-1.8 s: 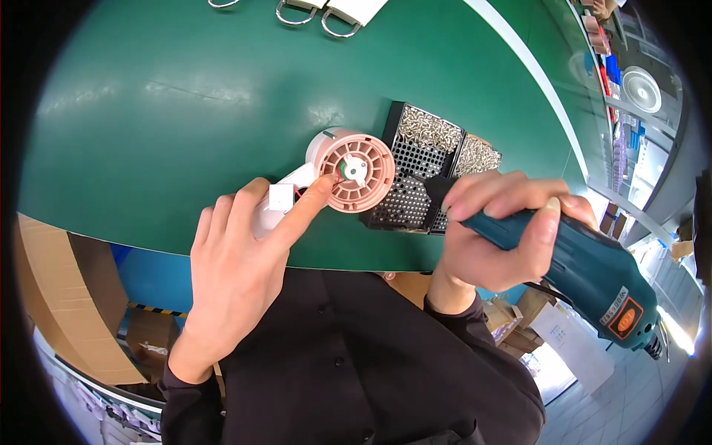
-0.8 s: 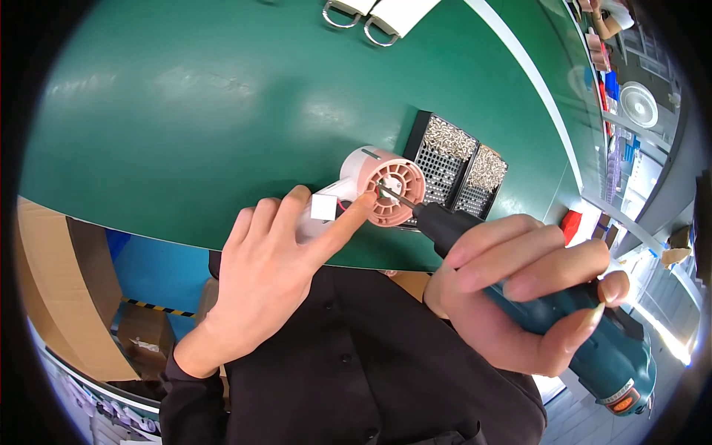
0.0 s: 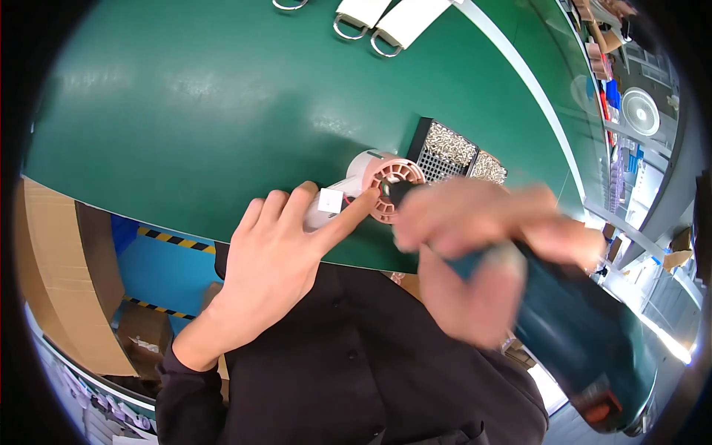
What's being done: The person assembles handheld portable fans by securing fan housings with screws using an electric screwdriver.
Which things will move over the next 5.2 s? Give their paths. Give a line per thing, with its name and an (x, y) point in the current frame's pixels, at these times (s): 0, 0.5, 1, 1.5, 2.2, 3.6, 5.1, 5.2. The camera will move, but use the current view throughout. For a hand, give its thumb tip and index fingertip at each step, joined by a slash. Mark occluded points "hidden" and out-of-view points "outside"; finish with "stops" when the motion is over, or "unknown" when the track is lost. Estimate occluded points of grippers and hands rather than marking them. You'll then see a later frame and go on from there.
teal electric screwdriver: (540, 295) (572, 263) (562, 264) (565, 272) (561, 272) (570, 332) (561, 244) (561, 242)
white and pink handheld fan: (356, 195) (365, 186) (373, 188) (364, 186) (362, 189) hidden outside outside
white and pink handheld fan: hidden hidden hidden hidden hidden hidden (52, 109) (71, 112)
left hand: (306, 232)/(365, 195) (304, 220)/(357, 183) (302, 221)/(351, 178) (306, 223)/(356, 181) (309, 225)/(376, 188) outside (57, 118)/(55, 118) (74, 119)/(72, 117)
right hand: (516, 290)/(553, 235) (571, 233)/(581, 228) (557, 236)/(566, 231) (571, 250)/(577, 241) (586, 264)/(600, 222) (578, 318)/(591, 298) (542, 195)/(559, 194) (542, 195)/(559, 194)

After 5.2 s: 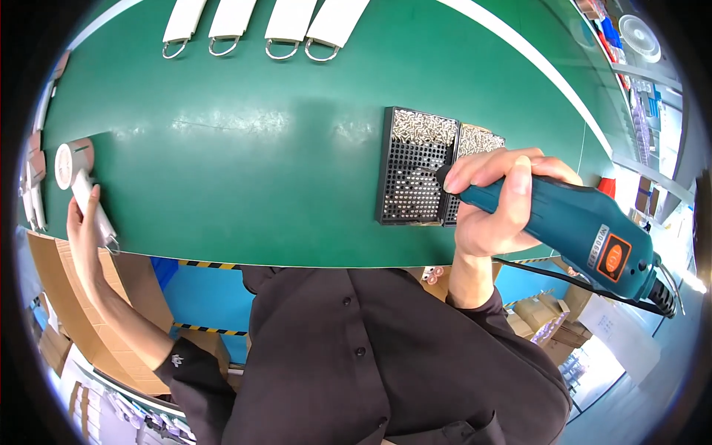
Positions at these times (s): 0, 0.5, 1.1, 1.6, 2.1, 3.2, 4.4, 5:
teal electric screwdriver: (553, 214) (551, 216) (505, 297) (485, 302) (508, 319) (491, 299) (536, 253) (527, 241)
white and pink handheld fan: (85, 189) (271, 152) (341, 129) (341, 129) (338, 130) (328, 194) stops
left hand: (91, 187)/(89, 185) (294, 198)/(281, 154) (364, 173)/(344, 128) (366, 172)/(343, 127) (365, 172)/(337, 134) (295, 230)/(334, 188) stops
right hand: (514, 161)/(542, 154) (518, 162)/(543, 151) (530, 320)/(547, 262) (478, 296)/(494, 256) (542, 341)/(562, 299) (551, 340)/(564, 246) (534, 225)/(562, 195) (509, 202)/(537, 185)

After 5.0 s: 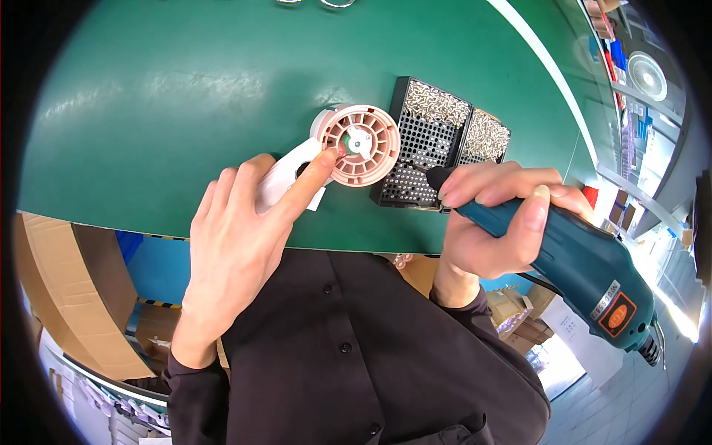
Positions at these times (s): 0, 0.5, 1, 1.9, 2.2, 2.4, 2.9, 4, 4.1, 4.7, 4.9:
teal electric screwdriver: (553, 243) (556, 241) (566, 281) (467, 318) (476, 359) (581, 297) (573, 250) (553, 289) (551, 284) (569, 289) (569, 351)
white and pink handheld fan: (318, 162) (318, 163) (323, 181) (321, 185) (320, 187) (324, 189) (315, 180) (327, 179) (326, 179) (323, 180) (312, 172)
left hand: (276, 203)/(330, 155) (275, 205)/(329, 156) (276, 220)/(330, 180) (295, 228)/(336, 187) (290, 228)/(333, 184) (281, 228)/(332, 185) (269, 224)/(315, 176) (281, 221)/(336, 177) (281, 221)/(337, 177) (276, 227)/(328, 181) (270, 223)/(299, 167)
right hand: (543, 199)/(565, 186) (550, 201)/(570, 186) (609, 295)/(630, 249) (449, 263)/(470, 191) (438, 314)/(511, 270) (621, 319)/(641, 277) (567, 214)/(583, 206) (593, 301)/(630, 239) (589, 288)/(623, 229) (505, 229)/(548, 193) (554, 332)/(597, 290)

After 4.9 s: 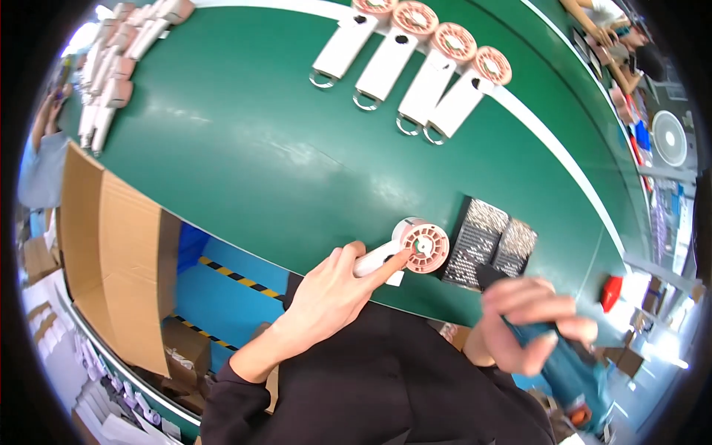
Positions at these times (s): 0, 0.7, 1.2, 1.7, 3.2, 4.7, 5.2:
teal electric screwdriver: (547, 350) (558, 322) (534, 314) (493, 263) (477, 265) (584, 387) (564, 420)
white and pink handheld fan: (398, 251) (273, 17) (317, 13) (305, 24) stops
white and pink handheld fan: (109, 111) (109, 111) (109, 111) (109, 111) (137, 110) (259, 166) (317, 159)
left hand: (357, 281)/(390, 246) (276, 44)/(258, 24) (318, 46)/(303, 20) (125, 107)/(100, 112) (143, 124)/(125, 126) (277, 199)/(246, 178) (330, 200)/(301, 169)
right hand: (535, 337)/(562, 313) (561, 300)/(569, 288) (505, 281)/(523, 270) (444, 241)/(469, 229) (435, 246)/(460, 229) (544, 380)/(579, 357) (460, 362)/(442, 353)

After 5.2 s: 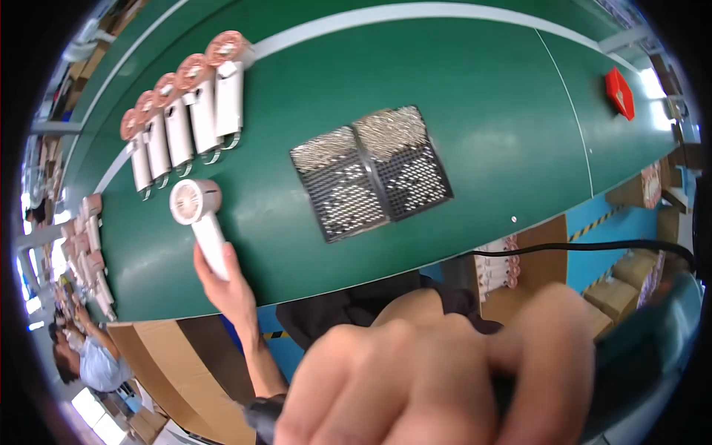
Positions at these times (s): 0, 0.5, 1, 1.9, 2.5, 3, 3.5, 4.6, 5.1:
teal electric screwdriver: (612, 362) (412, 176) (336, 174) (346, 109) (327, 246) (242, 270) (235, 279) (315, 221) (243, 278)
white and pink handheld fan: (205, 228) (212, 243) (237, 220) (250, 191) (251, 208) (250, 206) (251, 206) (277, 247) (279, 251)
left hand: (224, 249)/(201, 242) (227, 255)/(229, 250) (263, 234)/(260, 217) (275, 215)/(266, 198) (279, 230)/(263, 209) (283, 231)/(263, 207) (285, 229)/(264, 206) (278, 285)/(276, 249) (286, 290)/(286, 252)
right hand: (233, 345)/(238, 339) (456, 126)/(407, 147) (322, 145)/(331, 158) (351, 75)/(317, 72) (266, 285)/(283, 235) (226, 294)/(243, 266) (229, 308)/(233, 288) (302, 203)/(281, 156) (181, 300)/(182, 233)

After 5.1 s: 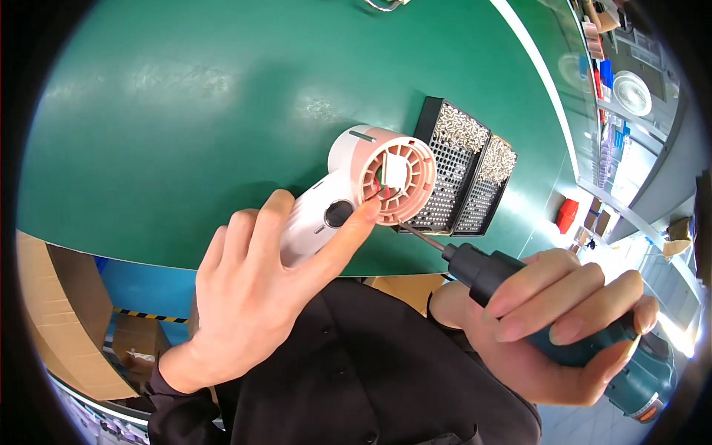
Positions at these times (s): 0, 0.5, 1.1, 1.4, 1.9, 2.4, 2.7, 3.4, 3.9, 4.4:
teal electric screwdriver: (567, 334) (526, 343) (580, 273) (567, 271) (571, 294) (556, 322) (533, 339) (591, 291) (574, 271) (578, 278)
white and pink handheld fan: (347, 200) (353, 198) (324, 201) (326, 198) (344, 211) (356, 211) (357, 213) (329, 210) (307, 198) (318, 206)
left hand: (287, 248)/(354, 206) (290, 254)/(367, 203) (274, 249)/(338, 187) (281, 259)/(348, 197) (302, 263)/(360, 219) (305, 264)/(356, 225) (310, 269)/(361, 227) (279, 264)/(341, 207) (275, 252)/(323, 196) (286, 255)/(332, 208)
right hand: (622, 376)/(642, 309) (542, 361)/(579, 313) (589, 276)/(610, 240) (577, 269)/(601, 239) (603, 312)/(620, 270) (595, 391)/(627, 318) (580, 371)/(607, 298) (611, 283)/(626, 262) (578, 260)/(593, 237) (592, 273)/(607, 254)

